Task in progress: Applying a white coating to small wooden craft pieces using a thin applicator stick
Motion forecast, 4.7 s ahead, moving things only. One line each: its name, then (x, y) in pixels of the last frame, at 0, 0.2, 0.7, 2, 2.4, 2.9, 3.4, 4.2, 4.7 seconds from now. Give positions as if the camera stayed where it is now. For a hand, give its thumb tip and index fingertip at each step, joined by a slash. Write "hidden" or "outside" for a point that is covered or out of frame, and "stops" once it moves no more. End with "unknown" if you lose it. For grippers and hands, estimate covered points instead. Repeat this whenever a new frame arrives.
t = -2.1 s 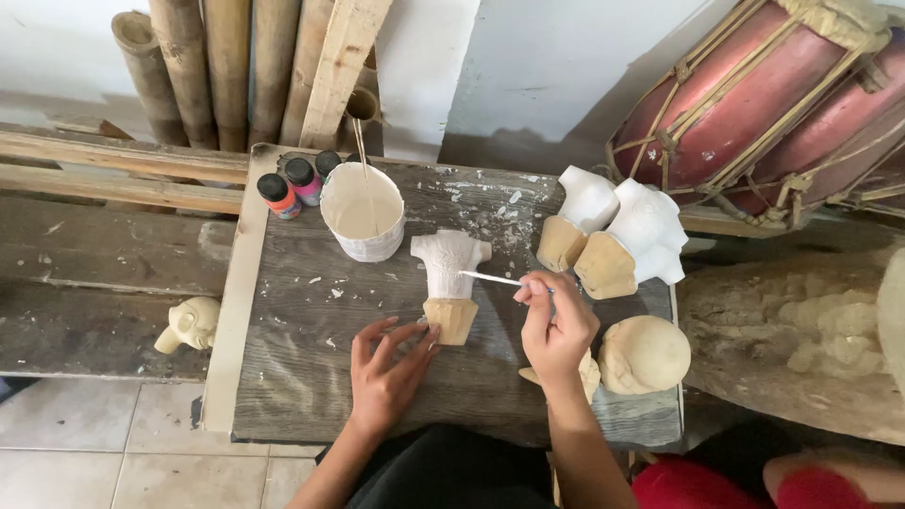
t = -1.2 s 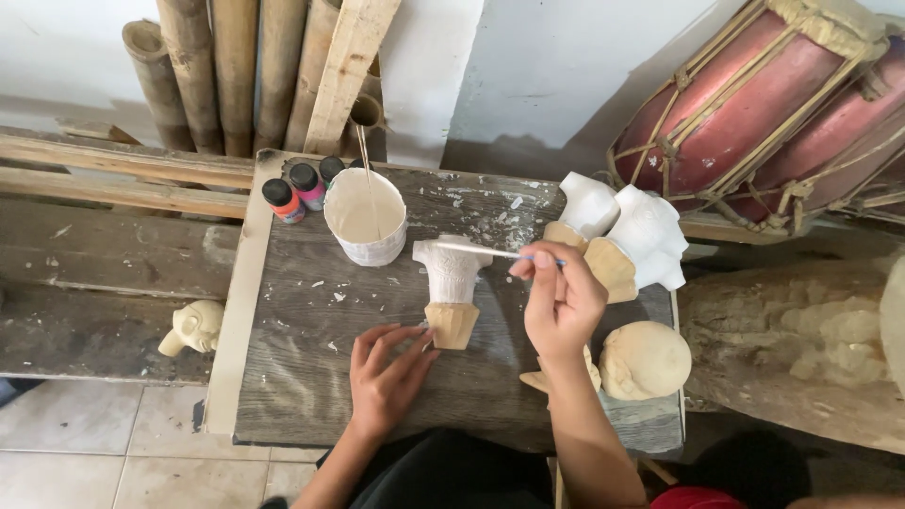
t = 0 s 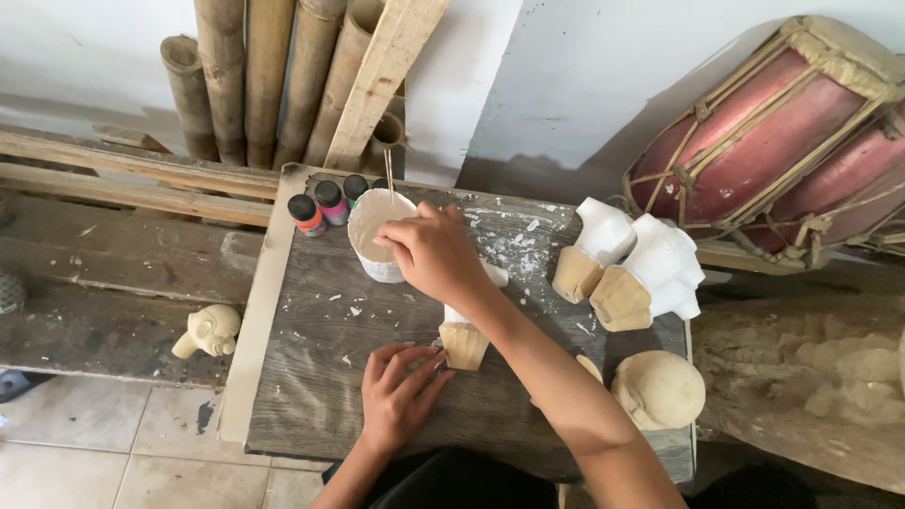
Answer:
thin white-tipped applicator stick: (409, 240) (393, 234) (430, 226) (534, 306) (531, 294) (531, 308) (527, 303) (518, 312) (513, 311)
right hand: (385, 238)/(388, 250) (389, 233)/(389, 234) (469, 204)/(457, 216) (582, 292)/(562, 303) (577, 283)/(558, 291) (577, 299)/(558, 306) (573, 294)/(552, 304) (561, 308)/(540, 316) (551, 307)/(532, 314)

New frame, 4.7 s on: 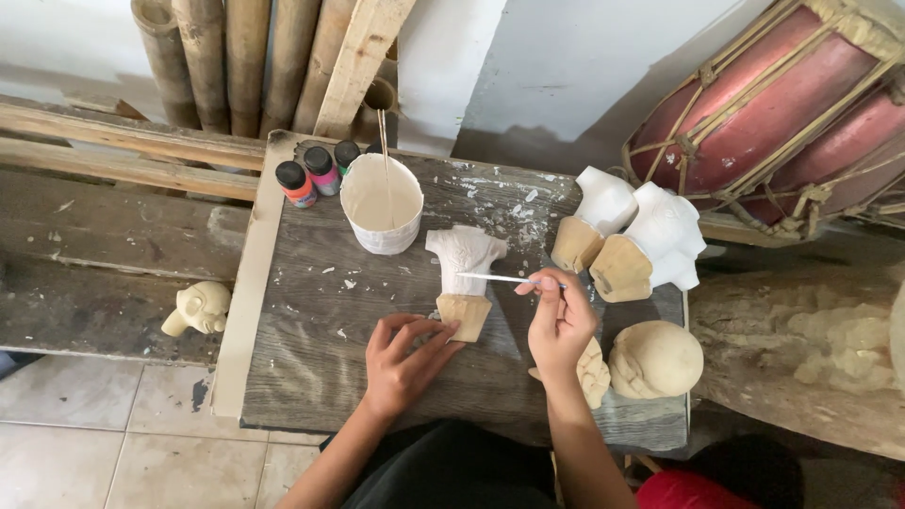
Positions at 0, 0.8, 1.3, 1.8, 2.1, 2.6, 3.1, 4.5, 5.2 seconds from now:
thin white-tipped applicator stick: (512, 280) (526, 282) (528, 274) (534, 276) (530, 296) (529, 284) (533, 271) (524, 253) (541, 260)
right hand: (551, 275)/(531, 283) (572, 273)/(550, 283) (580, 265)/(557, 275) (582, 270)/(561, 278) (571, 285)/(549, 296) (571, 275)/(550, 284) (582, 263)/(558, 273) (569, 249)/(547, 253) (586, 266)/(564, 268)

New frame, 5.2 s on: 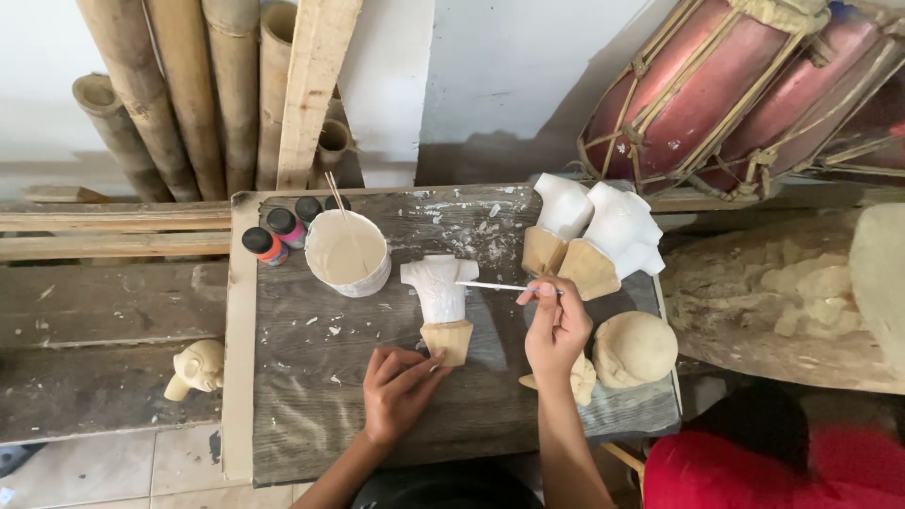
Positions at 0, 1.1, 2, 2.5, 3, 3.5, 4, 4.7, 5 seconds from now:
right hand: (550, 287)/(532, 290) (552, 291)/(535, 292) (529, 299)/(514, 306) (527, 305)/(512, 311) (525, 304)/(512, 307) (528, 301)/(514, 309) (526, 298)/(512, 307) (530, 296)/(517, 307) (533, 294)/(517, 305)

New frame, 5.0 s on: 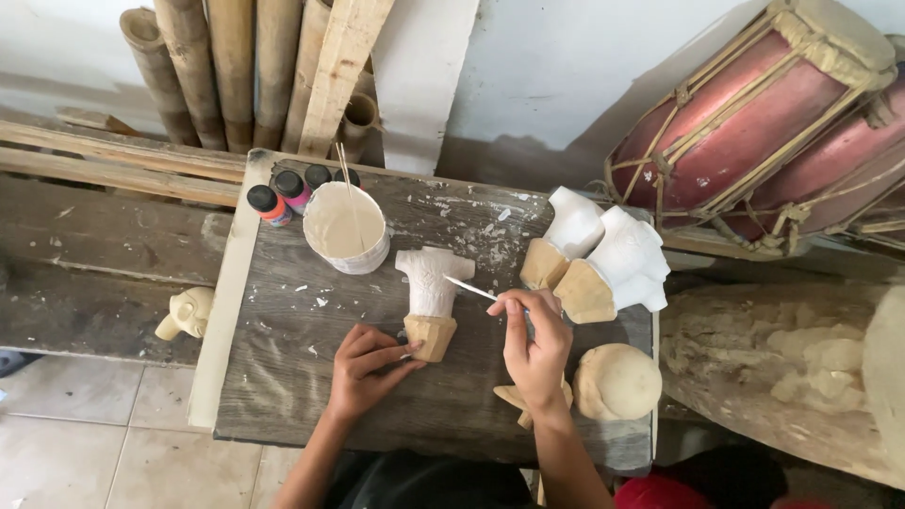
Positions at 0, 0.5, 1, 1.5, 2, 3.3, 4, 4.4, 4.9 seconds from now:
thin white-tipped applicator stick: (486, 294) (490, 294) (487, 305) (488, 311) (474, 312) (480, 307) (497, 303) (496, 308) (501, 301)
right hand: (514, 301)/(497, 309) (519, 305)/(502, 299) (521, 313)/(500, 313) (521, 310)/(500, 315) (505, 307)/(486, 314) (516, 304)/(494, 311) (538, 299)/(516, 307) stops

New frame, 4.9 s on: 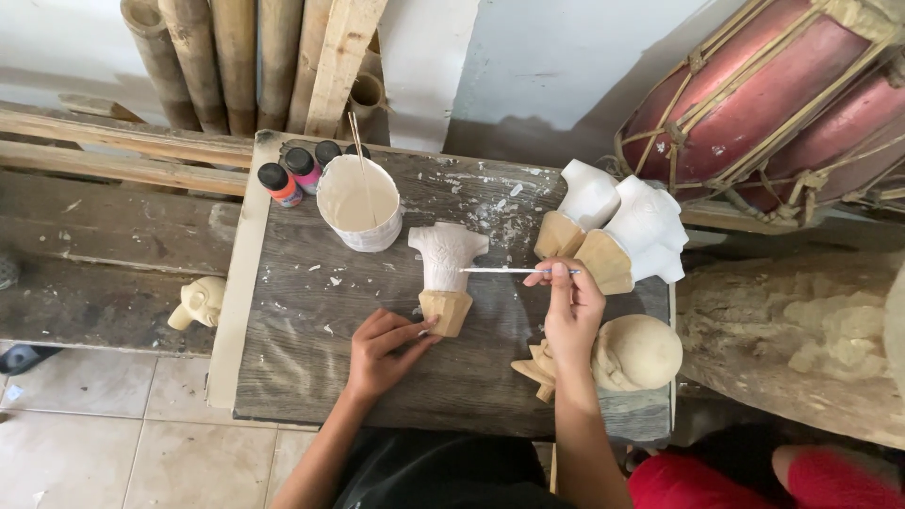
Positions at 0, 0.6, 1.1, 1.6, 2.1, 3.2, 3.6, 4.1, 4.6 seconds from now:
thin white-tipped applicator stick: (519, 270) (526, 268) (522, 281) (519, 273) (516, 288) (527, 263) (515, 275) (510, 289) (502, 238)
right hand: (560, 263)/(539, 272) (565, 262)/(542, 270) (561, 271)/(539, 279) (556, 279)/(536, 279) (554, 291)/(533, 293) (558, 270)/(540, 270) (548, 280)/(530, 280) (537, 293)/(518, 292) (535, 236)/(515, 238)

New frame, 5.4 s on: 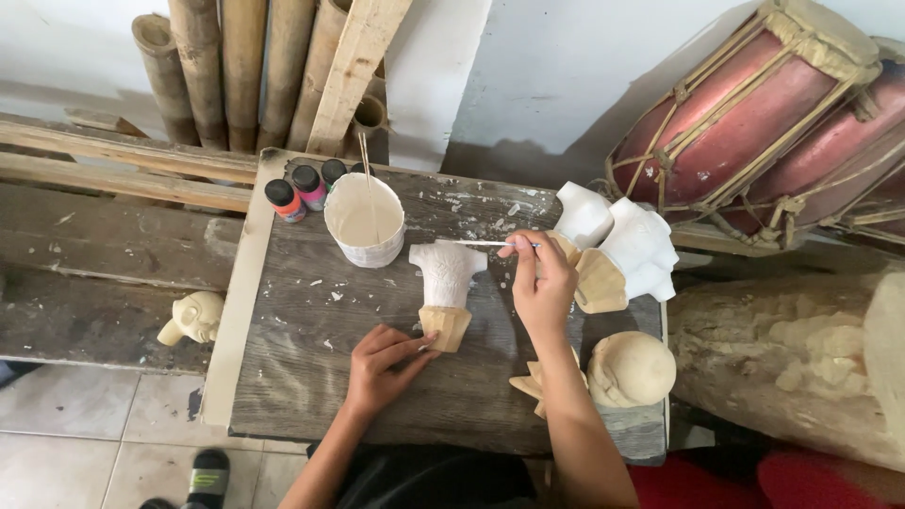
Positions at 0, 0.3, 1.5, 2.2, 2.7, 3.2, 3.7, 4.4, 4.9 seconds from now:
thin white-tipped applicator stick: (489, 243) (481, 238) (506, 247) (512, 257) (504, 273) (505, 273) (509, 271) (502, 268) (477, 294)
right hand: (526, 234)/(510, 242) (506, 229)/(495, 234) (534, 236)/(519, 245) (546, 250)/(526, 259) (529, 261)/(513, 272) (524, 263)/(510, 274) (548, 255)/(528, 269) (534, 249)/(519, 267) (487, 304)/(485, 309)

